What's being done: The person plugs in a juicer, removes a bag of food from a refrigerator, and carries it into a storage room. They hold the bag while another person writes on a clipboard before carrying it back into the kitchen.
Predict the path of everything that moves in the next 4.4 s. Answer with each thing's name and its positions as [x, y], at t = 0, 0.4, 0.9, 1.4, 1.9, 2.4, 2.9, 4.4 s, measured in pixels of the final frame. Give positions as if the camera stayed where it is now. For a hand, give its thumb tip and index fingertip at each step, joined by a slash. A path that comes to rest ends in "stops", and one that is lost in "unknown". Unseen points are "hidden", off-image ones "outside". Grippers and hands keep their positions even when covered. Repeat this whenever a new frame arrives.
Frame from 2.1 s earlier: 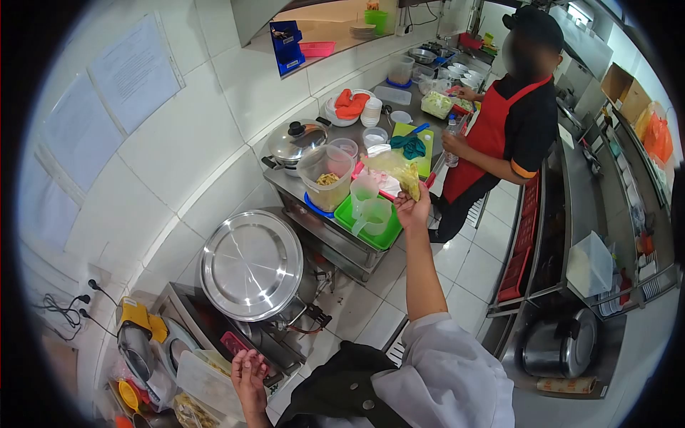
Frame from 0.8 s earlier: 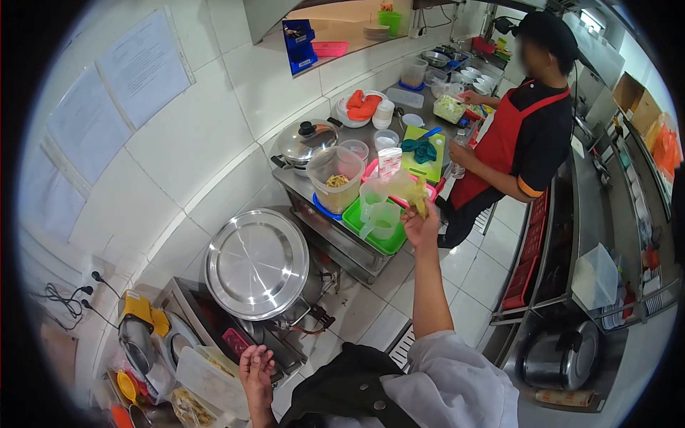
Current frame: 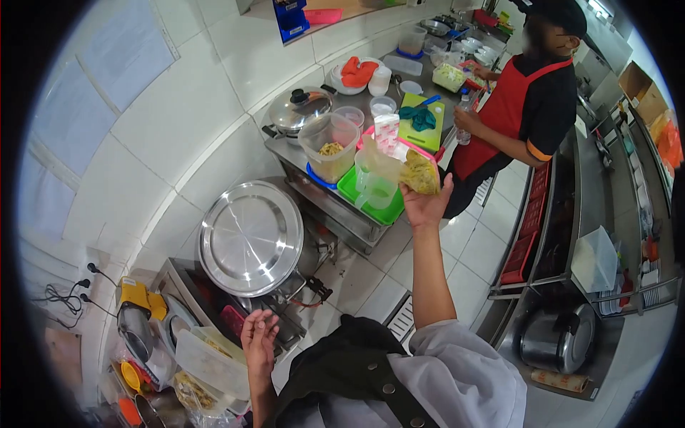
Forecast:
clear plastic bag of yellow food: [412, 171] [406, 181] [339, 224] outside outside outside outside outside
right hand: [453, 175]/[431, 158] [440, 179]/[421, 165] [363, 210]/[347, 205] [236, 358]/[231, 354] outside outside outside outside

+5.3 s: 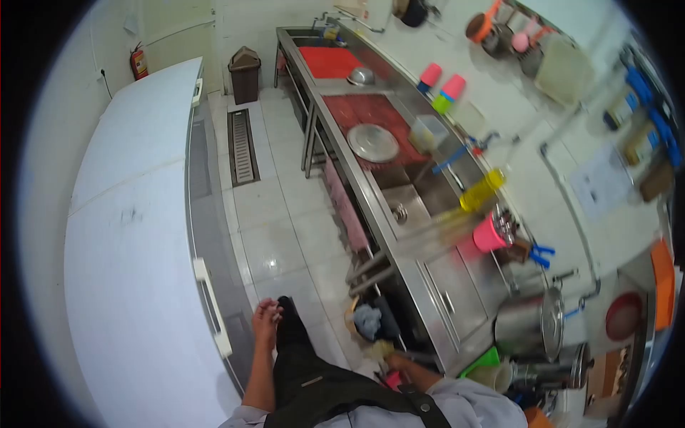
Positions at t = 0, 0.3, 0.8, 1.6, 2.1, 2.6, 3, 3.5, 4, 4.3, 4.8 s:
clear plastic bag of yellow food: [380, 350] [345, 280] [297, 170] [277, 95] [236, 61] [200, 57] [202, 63] [221, 48] [250, 12] [256, 15] [270, 15]
left hand: [272, 307]/[271, 301] [237, 192]/[240, 192] [191, 98]/[192, 98] [204, 24]/[204, 24] [199, 16]/[199, 17] [202, 17]/[201, 17] [202, 22]/[202, 21] [201, 31]/[200, 29] [215, 42]/[216, 43] [210, 59]/[209, 61] [226, 41]/[226, 43]
right hand: [384, 365]/[384, 362] [411, 326]/[408, 323] [301, 175]/[301, 178] [275, 96]/[277, 98] [239, 60]/[240, 62] [202, 54]/[204, 57] [204, 62]/[205, 63] [223, 47]/[223, 49] [253, 10]/[252, 11] [258, 13]/[259, 15] [266, 15]/[269, 16]

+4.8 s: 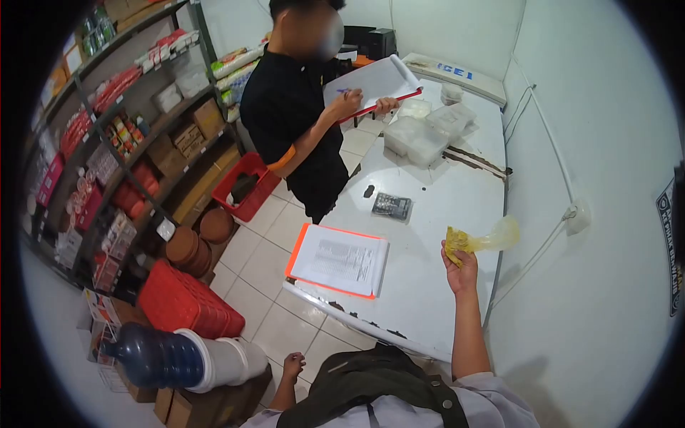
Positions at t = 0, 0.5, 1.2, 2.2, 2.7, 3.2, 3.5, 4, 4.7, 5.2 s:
clear plastic bag of yellow food: [471, 242] [477, 240] [471, 238] [468, 243] [462, 230] [459, 231] [455, 225] [439, 262] [427, 270] [430, 263]
left hand: [301, 357]/[301, 355] [303, 364]/[303, 365] [309, 359]/[308, 358] [308, 361]/[308, 360] [310, 360]/[310, 359] [313, 363]/[312, 362] [312, 360]/[312, 359] [356, 288]/[357, 281] [385, 264]/[386, 263] [391, 277]/[391, 258]
right hand: [457, 251]/[456, 238] [481, 234]/[470, 229] [475, 232]/[464, 227] [471, 236]/[461, 231] [449, 229]/[448, 218] [444, 229]/[443, 222] [435, 236]/[440, 224] [421, 249]/[424, 230] [406, 272]/[403, 262] [408, 274]/[406, 271]

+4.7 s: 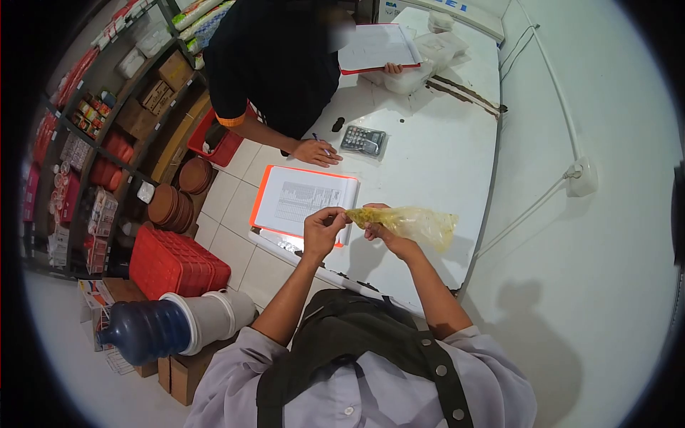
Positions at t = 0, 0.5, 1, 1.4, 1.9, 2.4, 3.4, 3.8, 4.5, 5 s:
clear plastic bag of yellow food: [394, 221] [398, 213] [379, 198] [374, 198] [364, 194] [368, 193] [396, 243] [406, 217] [344, 205] [331, 209]
left hand: [343, 214]/[346, 213] [351, 229]/[350, 206] [356, 231]/[355, 218] [358, 237]/[356, 223] [354, 229]/[351, 217] [357, 227]/[355, 210] [384, 236]/[380, 228] [370, 237]/[370, 229] [361, 226]/[367, 222] [330, 220]/[340, 216]
right hand: [366, 225]/[365, 211] [371, 227]/[370, 221] [368, 223]/[369, 215] [377, 217]/[371, 219] [368, 221]/[369, 213] [369, 223]/[376, 202] [397, 240]/[410, 216] [405, 230]/[412, 217] [367, 237]/[374, 223] [376, 235]/[372, 230]

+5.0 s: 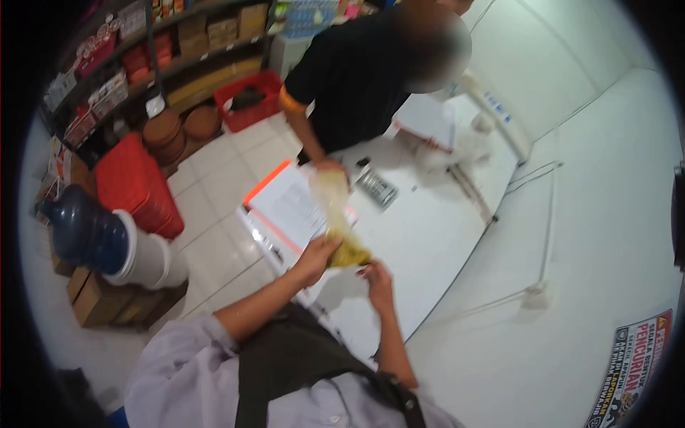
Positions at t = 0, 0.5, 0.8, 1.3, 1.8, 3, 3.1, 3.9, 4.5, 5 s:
clear plastic bag of yellow food: [340, 230] [342, 224] [356, 231] [357, 239] [362, 231] [431, 182] [430, 176] [398, 229] [397, 246] [396, 259]
left hand: [338, 239]/[345, 239] [341, 230]/[350, 231] [353, 237]/[362, 236] [355, 244]/[360, 243] [360, 242]/[365, 244] [431, 181]/[434, 182] [427, 176]/[431, 176] [391, 233]/[399, 234] unknown
right hand: [365, 270]/[362, 264] [373, 281]/[395, 261] [385, 276]/[403, 255] [369, 298]/[372, 287] [373, 302]/[371, 305] [310, 340]/[295, 312] [319, 341]/[299, 316] [369, 299]/[369, 288] [390, 288]/[387, 280] [381, 284]/[386, 273]

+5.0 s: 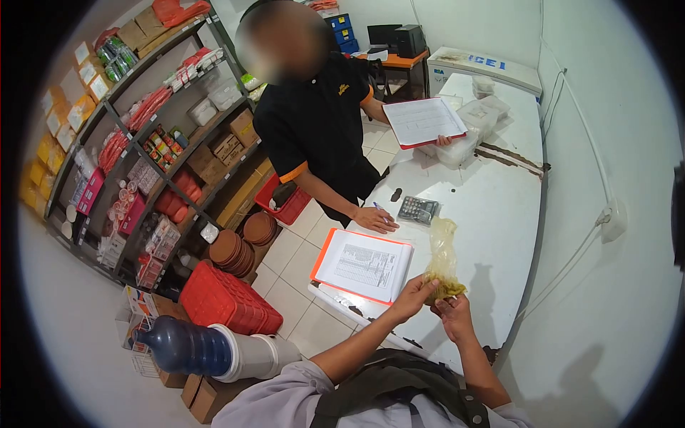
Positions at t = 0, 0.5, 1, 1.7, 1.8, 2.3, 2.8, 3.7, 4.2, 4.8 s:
clear plastic bag of yellow food: [443, 270] [445, 272] [442, 273] [435, 297] [432, 301] [415, 307] [425, 295] stops
left hand: [436, 281]/[444, 279] [444, 290]/[446, 277] [443, 299]/[443, 284] [432, 301]/[429, 291] [433, 302]/[434, 278] [421, 295]/[428, 288] [420, 304]/[420, 293] stops
right hand: [438, 299]/[442, 286] [438, 297]/[441, 287] [439, 299]/[443, 283] [467, 292]/[473, 276] [464, 291]/[468, 276] [448, 296]/[447, 288] [449, 295]/[443, 293] [449, 297]/[445, 292] [447, 296]/[441, 295] [444, 293]/[439, 294]

